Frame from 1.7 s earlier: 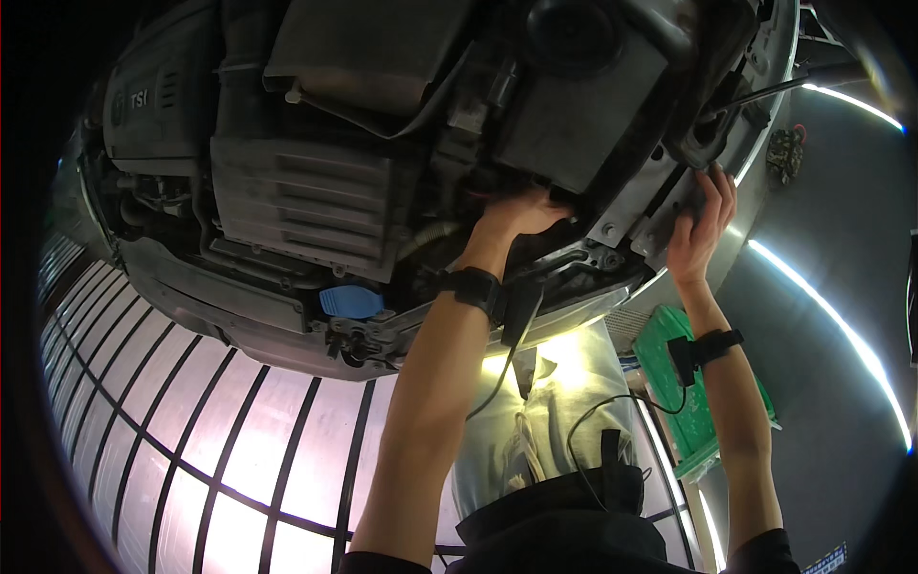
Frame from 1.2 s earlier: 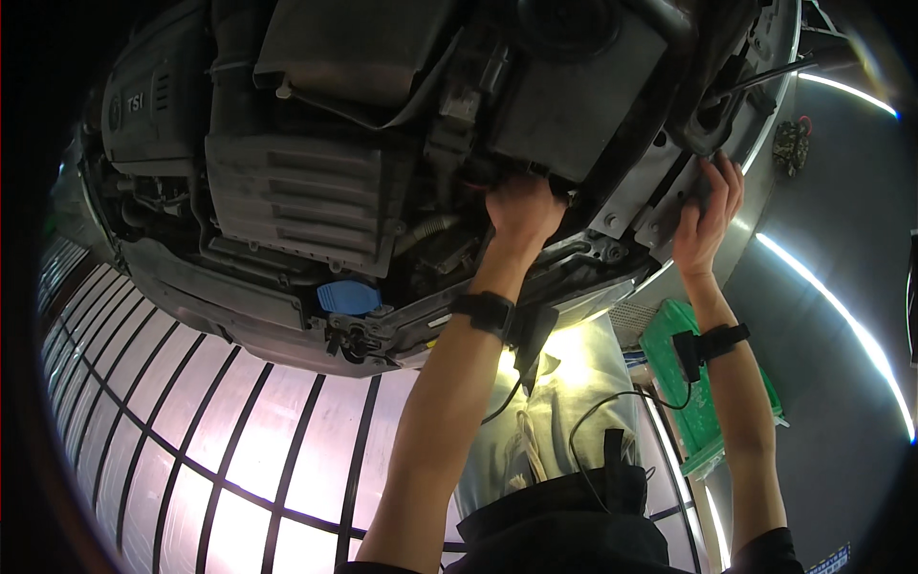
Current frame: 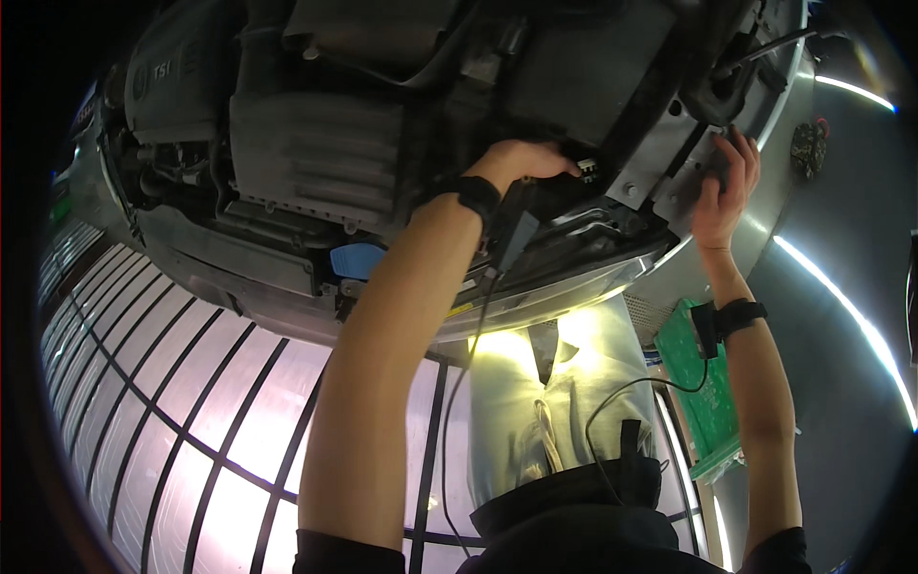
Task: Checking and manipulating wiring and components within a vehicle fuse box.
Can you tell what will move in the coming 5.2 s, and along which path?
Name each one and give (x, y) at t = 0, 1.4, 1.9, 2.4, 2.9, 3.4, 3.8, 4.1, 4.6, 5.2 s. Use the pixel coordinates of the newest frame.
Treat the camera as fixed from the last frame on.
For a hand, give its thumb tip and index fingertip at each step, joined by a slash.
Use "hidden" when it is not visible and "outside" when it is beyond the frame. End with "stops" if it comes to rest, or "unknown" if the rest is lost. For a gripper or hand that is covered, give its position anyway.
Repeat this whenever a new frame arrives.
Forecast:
left hand: (580, 171)/(563, 158) (542, 300)/(527, 277) (545, 293)/(530, 272) (551, 289)/(536, 266) (542, 294)/(526, 273) (526, 291)/(512, 286) (523, 287)/(513, 290) (519, 289)/(510, 291) (514, 287)/(504, 282) (525, 290)/(515, 278)
right hand: (716, 175)/(720, 137) (585, 282)/(573, 253) (599, 272)/(593, 238) (720, 199)/(752, 190) (707, 202)/(734, 188) (710, 202)/(727, 184) (713, 201)/(732, 183) (714, 200)/(732, 181) (699, 212)/(725, 188) (688, 223)/(726, 199)

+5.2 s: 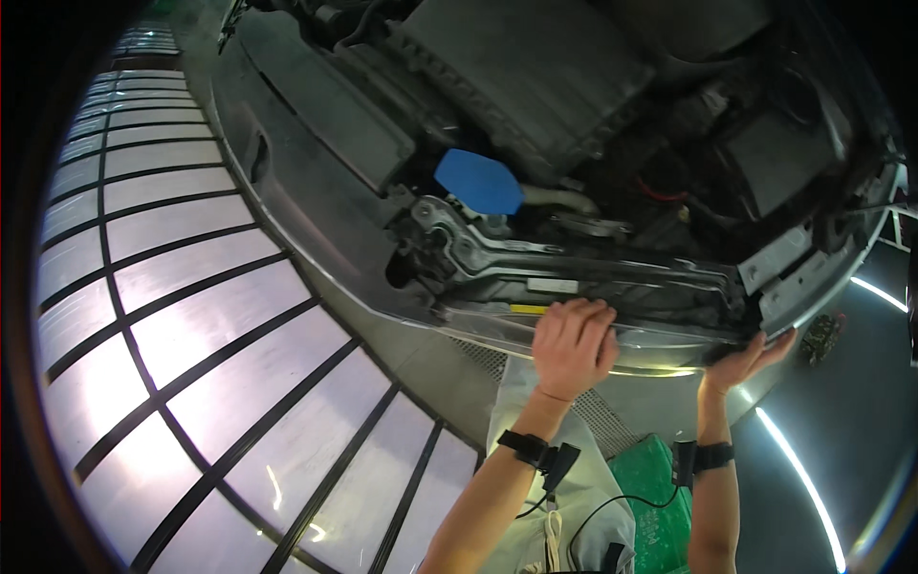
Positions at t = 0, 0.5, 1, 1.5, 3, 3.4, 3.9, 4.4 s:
left hand: (608, 330)/(610, 311) (621, 351)/(624, 328) (631, 354)/(640, 339) (628, 340)/(633, 328) (576, 344)/(588, 333) (581, 344)/(581, 332) (573, 346)/(583, 327) (573, 344)/(584, 325)
right hand: (765, 333)/(794, 326) (769, 344)/(796, 337) (778, 348)/(815, 344) (803, 341)/(820, 334) (756, 341)/(784, 341) unknown

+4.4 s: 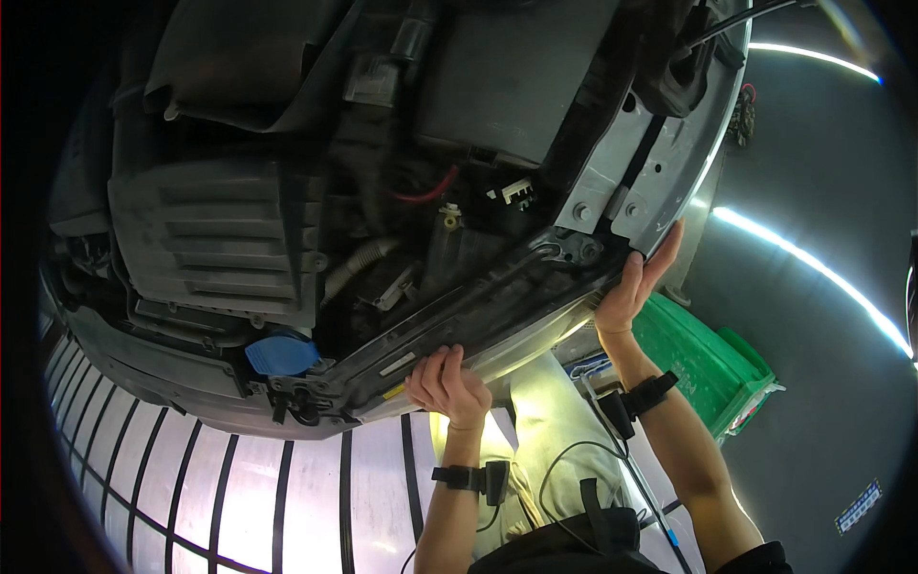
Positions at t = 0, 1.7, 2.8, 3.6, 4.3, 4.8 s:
left hand: (459, 368)/(457, 345) (465, 357)/(474, 347) (526, 215)/(521, 199) (519, 215)/(488, 192) (529, 197)/(498, 175) (532, 196)/(497, 170)

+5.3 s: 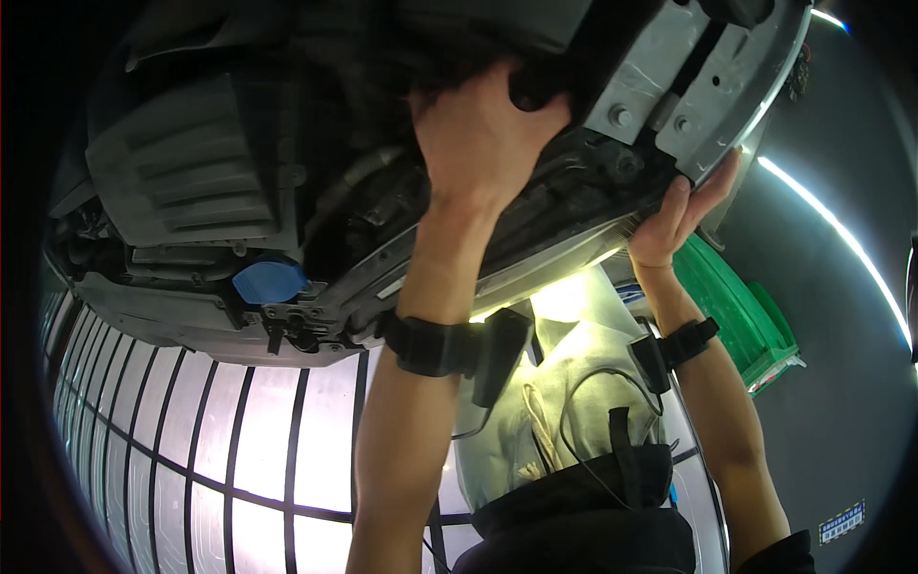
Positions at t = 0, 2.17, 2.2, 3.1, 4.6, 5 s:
black plastic fuse box cover: (519, 17) (519, 17) (519, 17) (519, 17) outside outside
left hand: (560, 98)/(521, 69) (520, 90)/(505, 80) (521, 90)/(506, 78) (548, 110)/(538, 107) (509, 85)/(501, 88) (502, 75)/(499, 86)
right hand: (683, 178)/(733, 149) (681, 178)/(726, 149) (680, 177)/(725, 149) (725, 43)/(710, 3) unknown

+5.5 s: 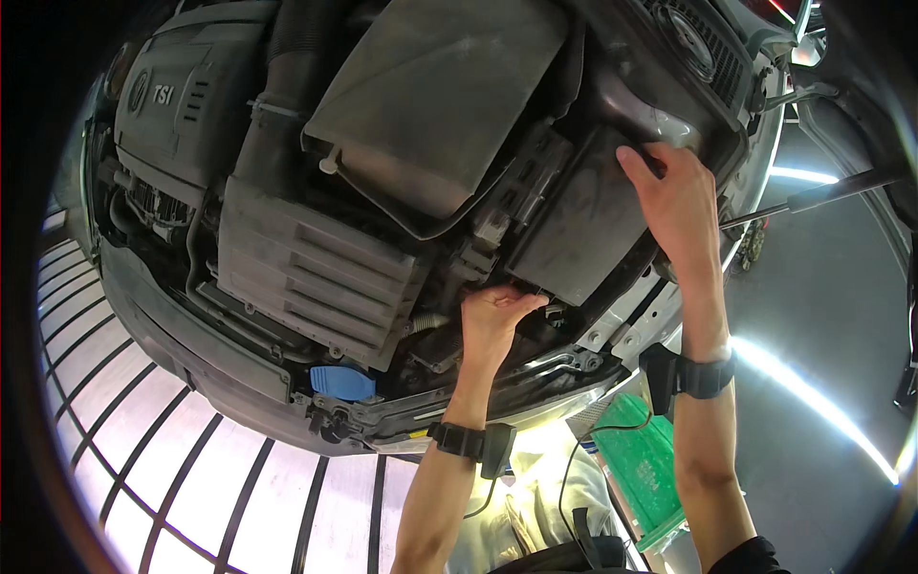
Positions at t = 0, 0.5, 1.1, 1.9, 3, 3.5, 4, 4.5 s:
black plastic fuse box cover: (588, 222) (598, 215) (588, 400) (370, 95) outside stops
left hand: (535, 299)/(530, 303) (558, 302)/(548, 314) (517, 464)/(509, 431) (275, 258)/(270, 230) (573, 146)/(590, 128) (580, 140)/(588, 134) (550, 89)/(559, 87) (515, 328)/(496, 306)
right hand: (626, 154)/(654, 150) (649, 141)/(655, 137) (670, 378)/(668, 353) (662, 384)/(637, 358) (649, 219)/(654, 215) (647, 210)/(646, 202) (638, 201)/(643, 202) (639, 182)/(660, 200)

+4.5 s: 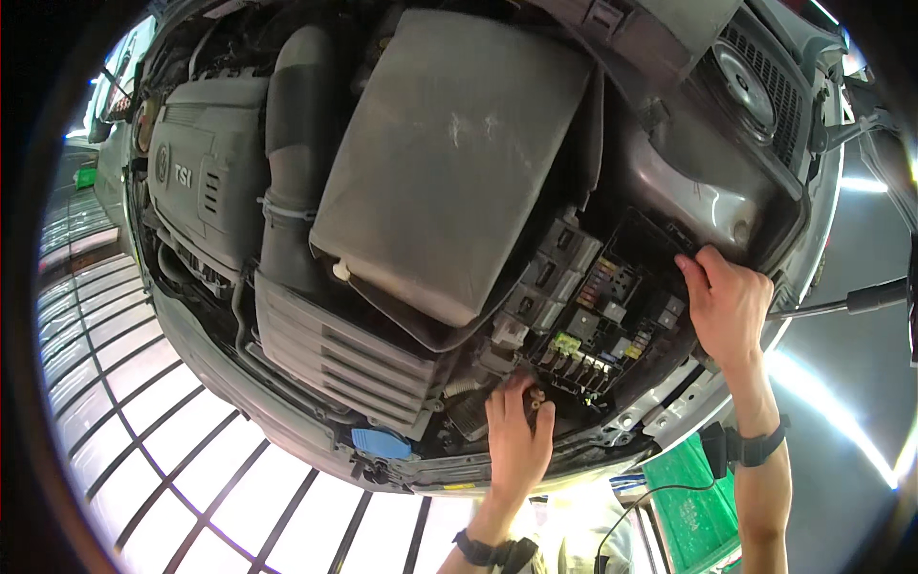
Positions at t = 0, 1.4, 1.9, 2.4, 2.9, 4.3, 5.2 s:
left hand: (547, 406)/(529, 382) (597, 364)/(590, 341) (592, 390)/(579, 348) (629, 368)/(639, 341) (639, 327)/(666, 303) (663, 314)/(678, 296) (680, 344)/(669, 321)
right hand: (682, 258)/(705, 277) (710, 213)/(721, 197) (689, 233)/(705, 240) (652, 415)/(660, 382) (617, 410)/(639, 381) (599, 418)/(647, 382) (559, 414)/(622, 369)

